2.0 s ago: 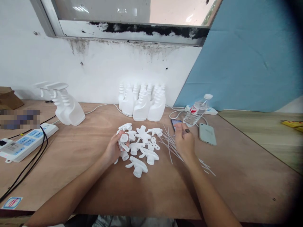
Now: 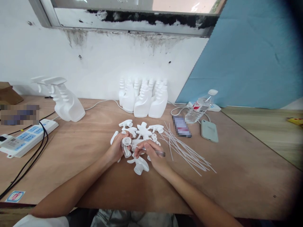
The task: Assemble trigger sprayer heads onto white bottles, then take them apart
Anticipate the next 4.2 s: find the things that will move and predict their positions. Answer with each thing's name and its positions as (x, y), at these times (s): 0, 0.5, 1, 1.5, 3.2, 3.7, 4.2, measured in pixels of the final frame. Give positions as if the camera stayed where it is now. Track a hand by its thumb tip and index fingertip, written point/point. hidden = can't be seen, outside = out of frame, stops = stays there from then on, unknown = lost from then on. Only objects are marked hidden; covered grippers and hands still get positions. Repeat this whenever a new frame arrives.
small screwdriver with translucent handle: (154, 152) (152, 154) (144, 166) (179, 140) (166, 135) stops
white trigger sprayer head: (126, 145) (128, 146) (127, 144) (109, 126) (109, 130) stops
white plastic bottle: (73, 108) (73, 108) (73, 108) (73, 108) (74, 107) (84, 108) (94, 109)
white trigger sprayer head: (56, 83) (56, 83) (56, 83) (56, 83) (57, 83) (70, 85) (84, 86)
white plastic bottle: (60, 108) (60, 108) (60, 108) (60, 108) (60, 105) (70, 104) (82, 104)
white trigger sprayer head: (39, 81) (39, 81) (39, 81) (39, 81) (41, 79) (56, 80) (71, 81)
left hand: (129, 134)/(128, 139) (129, 134)/(129, 139) (129, 132)/(130, 137) (106, 119)/(108, 122) (78, 113)/(68, 113) unknown
right hand: (145, 144)/(140, 150) (142, 148)/(135, 153) (136, 156)/(128, 152) (172, 130)/(161, 137) (171, 126)/(163, 135) stops

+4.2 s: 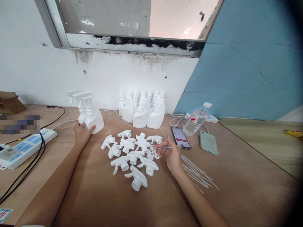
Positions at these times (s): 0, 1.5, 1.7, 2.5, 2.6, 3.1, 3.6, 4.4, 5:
small screwdriver with translucent handle: (165, 148) (165, 148) (168, 145) (167, 150) (168, 151) (169, 154) (165, 160) (181, 151) (184, 147)
white plastic bottle: (94, 119) (93, 121) (93, 122) (125, 136) (125, 136) (126, 137) (120, 143) (103, 132) (108, 121)
white trigger sprayer head: (86, 98) (98, 96) (106, 100) (159, 147) (159, 147) (160, 150) (156, 154) (180, 140) (186, 138)
white plastic dip tube: hidden hidden hidden hidden hidden hidden hidden (167, 129) (170, 121)
left hand: (94, 126)/(88, 126) (92, 127)/(86, 127) (93, 130)/(87, 124) (109, 140)/(116, 142) (110, 141)/(117, 142) (113, 144)/(117, 138) (109, 143)/(107, 133) (96, 124)/(99, 128) (105, 124)/(109, 122)
right hand: (169, 138)/(161, 148) (169, 138)/(161, 148) (174, 136)/(164, 140) (154, 147)/(152, 151) (153, 147)/(151, 149) (154, 148)/(153, 148) (150, 155)/(149, 146) (173, 141)/(179, 134) (177, 137)/(181, 134)

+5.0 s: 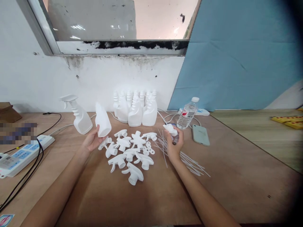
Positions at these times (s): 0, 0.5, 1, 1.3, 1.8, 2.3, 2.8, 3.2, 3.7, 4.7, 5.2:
small screwdriver with translucent handle: (175, 140) (177, 139) (175, 139) (175, 140) (146, 165) (146, 160) (147, 162) (146, 165) (162, 141) (153, 165) (153, 159)
white plastic bottle: (103, 122) (118, 113) stops
white trigger sprayer head: (170, 130) (172, 129) (170, 130) (171, 132) (138, 153) (132, 155) (131, 156) (130, 156) (122, 149) (125, 155) (125, 154)
white plastic dip tube: (161, 117) (163, 117) (162, 119) (161, 119) (143, 130) (168, 143) (162, 146) (165, 149) (158, 136) hidden hidden
left hand: (100, 126)/(104, 123) (117, 119)/(115, 116) unknown
right hand: (168, 132)/(172, 128) (168, 131)/(173, 127) (167, 131)/(171, 127) (166, 132)/(171, 128) (138, 161)/(138, 152) (141, 154)/(135, 151) (141, 155)/(137, 154) (139, 159)/(135, 155) (157, 136)/(161, 129) (142, 160)/(143, 165) (142, 152)/(143, 162)

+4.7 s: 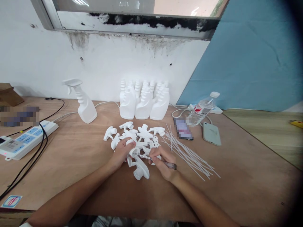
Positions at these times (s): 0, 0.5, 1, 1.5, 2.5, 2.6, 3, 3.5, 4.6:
small screwdriver with translucent handle: (167, 164) (166, 157) (163, 156) (160, 153) (163, 155) (164, 156) (162, 155) (157, 162) (173, 146)
white trigger sprayer head: (133, 149) (132, 148) (131, 147) (130, 147) (132, 148) (132, 148) (132, 148) (129, 148) (125, 136)
left hand: (135, 142)/(132, 148) (137, 143)/(133, 148) (135, 140)/(132, 145) (134, 139)/(132, 144) (134, 141)/(131, 145) (135, 141)/(132, 146) (135, 142)/(132, 146) (130, 136)/(128, 147) (121, 129)/(124, 133)
right hand: (153, 156)/(155, 162) (154, 148)/(154, 159) (151, 145)/(148, 157) (151, 143)/(149, 154) (153, 146)/(149, 149) (154, 147)/(151, 152) (152, 150)/(151, 155) (147, 154)/(141, 155) (165, 140)/(160, 142)

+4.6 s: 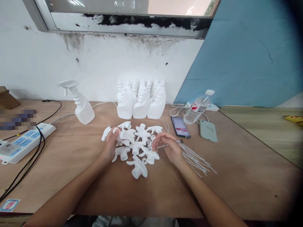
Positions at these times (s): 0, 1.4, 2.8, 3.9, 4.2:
small screwdriver with translucent handle: (169, 144) (177, 142) (168, 137) (166, 151) (189, 137)
white plastic bottle: (84, 110) (84, 110) (130, 123) (118, 134) (86, 104)
white trigger sprayer head: (69, 85) (69, 85) (159, 149) (166, 130) (181, 125)
white plastic dip tube: hidden hidden hidden (151, 134) (170, 116)
left hand: (118, 129)/(121, 133) (100, 122)/(90, 116) (116, 126)/(124, 123) (110, 122)/(111, 121) (85, 111)/(91, 110)
right hand: (162, 139)/(157, 141) (168, 139)/(166, 145) (155, 139)/(158, 140) (163, 140)/(161, 143) (177, 128)/(184, 133)

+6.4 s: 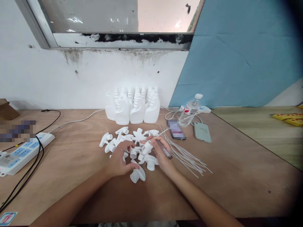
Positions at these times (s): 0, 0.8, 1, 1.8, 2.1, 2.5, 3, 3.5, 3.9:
small screwdriver with translucent handle: (163, 149) (160, 151) (163, 148) (185, 133) (179, 139) (157, 153) (149, 166) (150, 168) (159, 157)
white trigger sprayer head: (146, 149) (135, 154) (134, 153) (124, 148) stops
white plastic dip tube: (162, 132) (158, 138) (162, 136) (164, 131) hidden hidden hidden hidden hidden
left hand: (140, 167)/(135, 148) (139, 154)/(135, 149) (135, 149)/(131, 149) (122, 143)/(126, 143) (127, 148)/(127, 146) (128, 148)/(127, 145) (130, 149)/(127, 147) (132, 150)/(127, 149) (128, 150)/(126, 150)
right hand: (153, 141)/(151, 143) (145, 148)/(147, 148) (151, 140)/(155, 139) (177, 129)/(179, 129) (168, 133)/(165, 131) (148, 153)/(148, 153) (143, 163)/(139, 164) (141, 160)/(143, 165) (147, 154)/(150, 157)

